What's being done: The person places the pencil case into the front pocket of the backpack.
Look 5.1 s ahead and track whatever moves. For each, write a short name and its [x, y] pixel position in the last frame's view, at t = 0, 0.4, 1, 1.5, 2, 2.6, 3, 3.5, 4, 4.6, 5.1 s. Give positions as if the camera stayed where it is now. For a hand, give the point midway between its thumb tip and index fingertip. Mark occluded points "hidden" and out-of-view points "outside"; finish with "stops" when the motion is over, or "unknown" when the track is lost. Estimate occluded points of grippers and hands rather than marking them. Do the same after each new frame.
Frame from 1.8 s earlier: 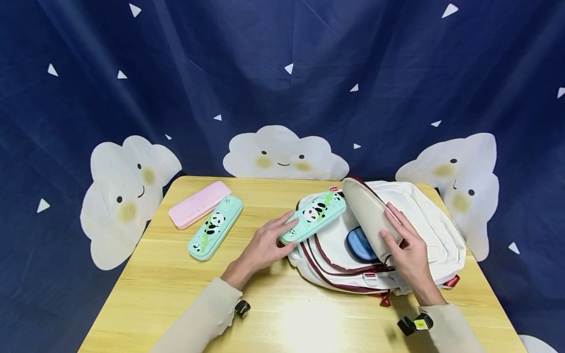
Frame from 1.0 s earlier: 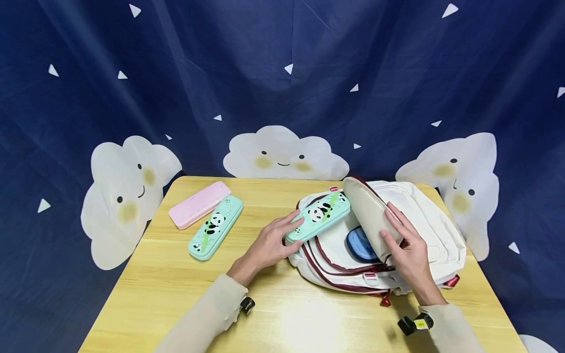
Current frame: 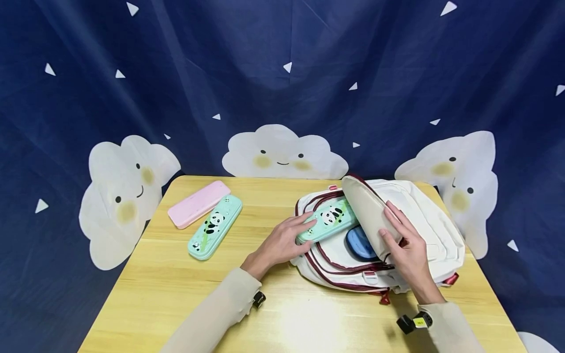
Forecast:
mint green panda pencil case: [329, 220] [333, 220] [336, 217] [337, 218] [337, 218] [337, 218] [338, 219] [343, 217] [349, 216] [354, 214] [355, 212]
left hand: [314, 232] [319, 230] [324, 227] [326, 228] [322, 229] [315, 228] [316, 226] [321, 223] [328, 221] [335, 216] [338, 215]

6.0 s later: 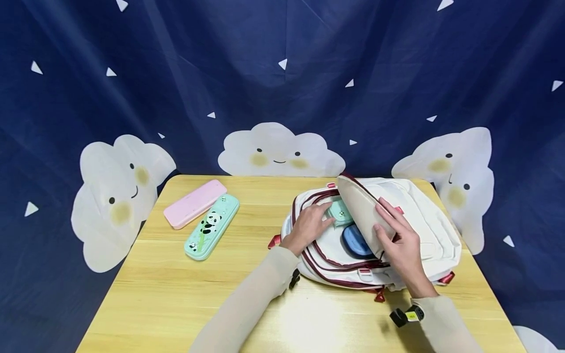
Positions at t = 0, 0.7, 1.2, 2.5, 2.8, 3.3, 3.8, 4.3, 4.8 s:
left hand: [333, 210] [316, 210] [312, 210] [245, 213] [230, 218] [215, 230] [206, 240] [203, 242] [201, 241]
right hand: [377, 218] [362, 210] [356, 202] [358, 197] [361, 195] [367, 195] [373, 192] stops

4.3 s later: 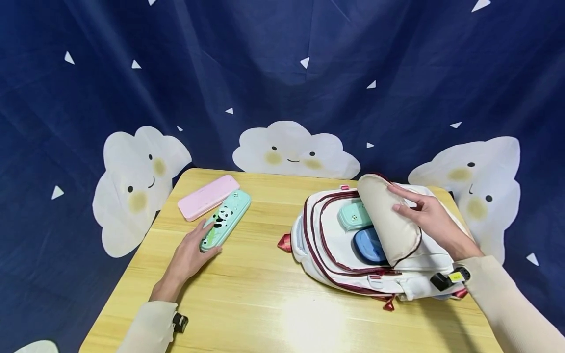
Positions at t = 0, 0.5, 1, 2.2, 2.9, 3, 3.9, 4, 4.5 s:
mint green panda pencil case: [225, 221] [224, 221] [223, 220] [233, 216] [248, 215] [251, 215] [274, 211] [276, 211] [282, 211]
left hand: [214, 236] [212, 235] [210, 234] [216, 230] [231, 227] [233, 227] [254, 223] [256, 223] [261, 223]

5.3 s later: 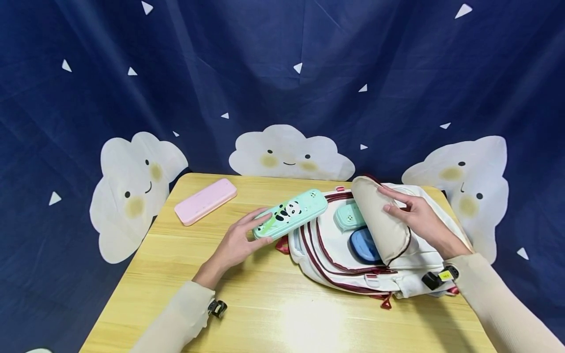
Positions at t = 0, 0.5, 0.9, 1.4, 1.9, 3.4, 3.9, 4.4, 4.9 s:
mint green panda pencil case: [290, 215] [295, 216] [298, 217] [300, 217] hidden [323, 227] [326, 232] [329, 237] [331, 238]

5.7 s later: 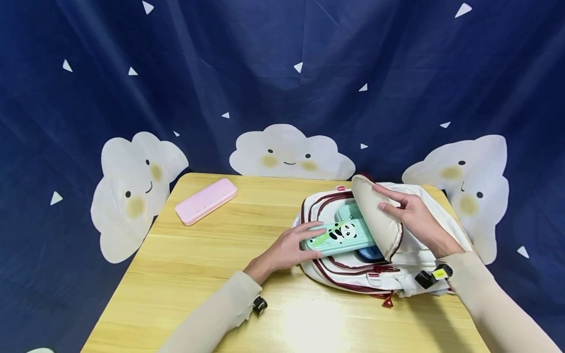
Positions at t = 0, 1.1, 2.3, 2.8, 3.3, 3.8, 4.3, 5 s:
mint green panda pencil case: [341, 237] [358, 236] [359, 238] [361, 237] [366, 235] [372, 235] [372, 234] [366, 233]
left hand: [324, 242] [348, 241] [334, 244] [334, 238] [349, 237] [359, 235] [362, 234] [353, 233]

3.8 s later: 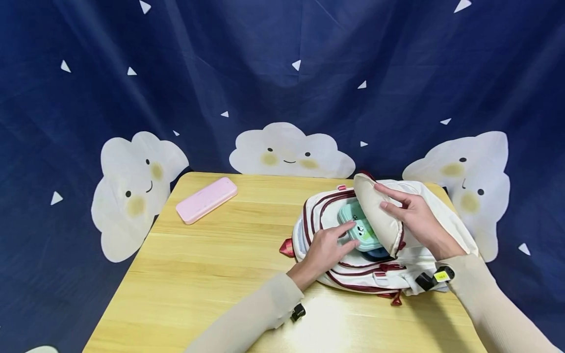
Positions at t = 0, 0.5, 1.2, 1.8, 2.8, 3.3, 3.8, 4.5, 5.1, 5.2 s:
left hand: [358, 233] [362, 232] [353, 231] [337, 233] [292, 222] [272, 218] [257, 216] [237, 213] [218, 209] [216, 210]

